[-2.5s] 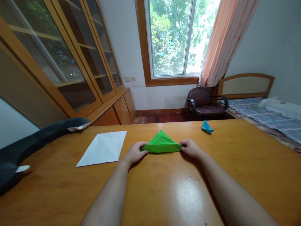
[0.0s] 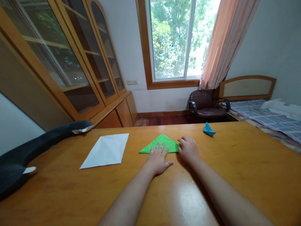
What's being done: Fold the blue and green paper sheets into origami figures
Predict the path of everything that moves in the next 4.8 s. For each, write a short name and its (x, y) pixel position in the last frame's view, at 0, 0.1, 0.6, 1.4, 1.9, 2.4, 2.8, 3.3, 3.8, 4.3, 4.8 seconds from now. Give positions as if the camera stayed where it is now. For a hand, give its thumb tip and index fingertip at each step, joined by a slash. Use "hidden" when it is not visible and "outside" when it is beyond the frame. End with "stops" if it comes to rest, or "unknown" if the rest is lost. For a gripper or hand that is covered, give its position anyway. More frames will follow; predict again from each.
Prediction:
green paper sheet: (161, 144) (161, 144) (162, 144) (162, 145) (163, 145) (162, 146) (162, 143) (162, 144) (162, 143) (159, 138) (155, 135)
left hand: (173, 163)/(169, 147) (173, 163)/(169, 147) (169, 162)/(167, 147) (172, 163)/(167, 148) (156, 166)/(152, 149) (157, 155)/(145, 145) (169, 163)/(163, 147) (157, 159)/(147, 149) (150, 150)/(147, 149) (146, 146)/(146, 146) (151, 149)/(154, 151)
right hand: (179, 145)/(177, 143) (175, 148)/(173, 148) (168, 157)/(165, 155) (185, 156)/(184, 157) (187, 156)/(185, 157) (187, 154)/(185, 155) (186, 152)/(185, 153) (188, 152)/(187, 153) (186, 147)/(187, 148) (184, 147)/(184, 138) (180, 147)/(178, 137)

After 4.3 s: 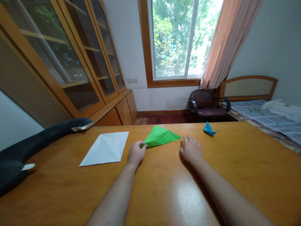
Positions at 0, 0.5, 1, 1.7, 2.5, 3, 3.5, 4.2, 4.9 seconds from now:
green paper sheet: (159, 137) (156, 134) (162, 140) (164, 143) (164, 144) (166, 142) (165, 142) (165, 144) (162, 148)
left hand: (146, 145)/(146, 144) (151, 148)/(154, 149) (161, 158)/(163, 160) (155, 167)/(155, 146) (148, 170)/(152, 147) (151, 154)/(153, 150) (151, 150)/(153, 150) (149, 149)/(150, 146) (146, 150)/(148, 147)
right hand: (184, 146)/(184, 137) (180, 146)/(178, 136) (178, 151)/(171, 142) (183, 158)/(175, 148) (183, 150)/(177, 148) (180, 146)/(181, 151) (180, 144)/(177, 145) (180, 144)/(178, 137) (177, 146)/(174, 144)

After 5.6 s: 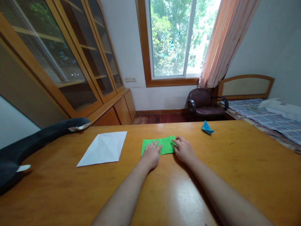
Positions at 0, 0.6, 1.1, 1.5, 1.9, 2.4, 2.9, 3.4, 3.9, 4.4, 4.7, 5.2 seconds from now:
green paper sheet: (159, 146) (159, 145) (159, 145) (158, 146) (158, 145) (158, 145) (158, 143) (153, 137) (154, 136) (155, 142) (161, 148) (164, 149)
left hand: (160, 151)/(162, 145) (160, 150)/(159, 142) (159, 151)/(151, 141) (150, 154)/(140, 141) (140, 157)/(137, 143) (143, 141)/(139, 136) (147, 142)/(139, 134) (146, 140)/(142, 136) (150, 143)/(149, 141) (158, 154)/(163, 153) (169, 170)/(170, 163) (173, 174)/(172, 161)
right hand: (174, 146)/(171, 142) (164, 156)/(162, 155) (174, 153)/(174, 157) (177, 154)/(177, 156) (178, 152)/(178, 154) (178, 149)/(178, 152) (176, 146)/(177, 150) (176, 146)/(177, 149) (176, 146)/(175, 147) (176, 143)/(176, 139) (179, 137)/(179, 136) (178, 145)/(179, 134)

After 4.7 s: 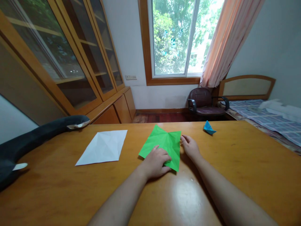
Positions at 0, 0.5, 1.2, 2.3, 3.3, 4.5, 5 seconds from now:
green paper sheet: (162, 148) (164, 149) (165, 160) stops
left hand: (170, 171)/(172, 163) (175, 174)/(173, 162) (165, 157)/(167, 152) (168, 158)/(167, 147) (168, 159)/(163, 144) (168, 159)/(164, 144) unknown
right hand: (181, 137)/(180, 136) (179, 145)/(181, 134) (173, 150)/(169, 151) (174, 145)/(177, 133) (175, 149)/(168, 146) (173, 155)/(167, 153) (170, 155)/(166, 155)

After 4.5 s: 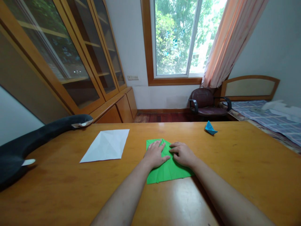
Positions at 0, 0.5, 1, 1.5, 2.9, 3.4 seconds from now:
right hand: (175, 154)/(168, 153) (171, 154)/(168, 154) (170, 155)/(167, 154) (171, 154)/(167, 154) (172, 155)/(168, 149) (179, 157)/(176, 154)

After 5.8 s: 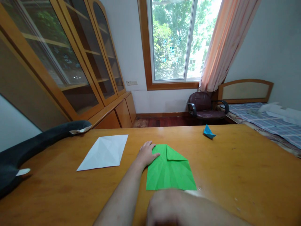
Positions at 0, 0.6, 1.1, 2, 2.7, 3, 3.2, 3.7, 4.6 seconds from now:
left hand: (159, 154)/(155, 145) (154, 149)/(149, 138) (153, 150)/(148, 133) (165, 156)/(164, 146) (165, 158)/(165, 149) stops
right hand: outside (170, 155)/(166, 151) (170, 156)/(165, 150) (170, 156)/(165, 150) (170, 156)/(165, 150) (170, 156)/(165, 150) (170, 156)/(165, 150) (169, 157)/(166, 158) (168, 158)/(162, 157)

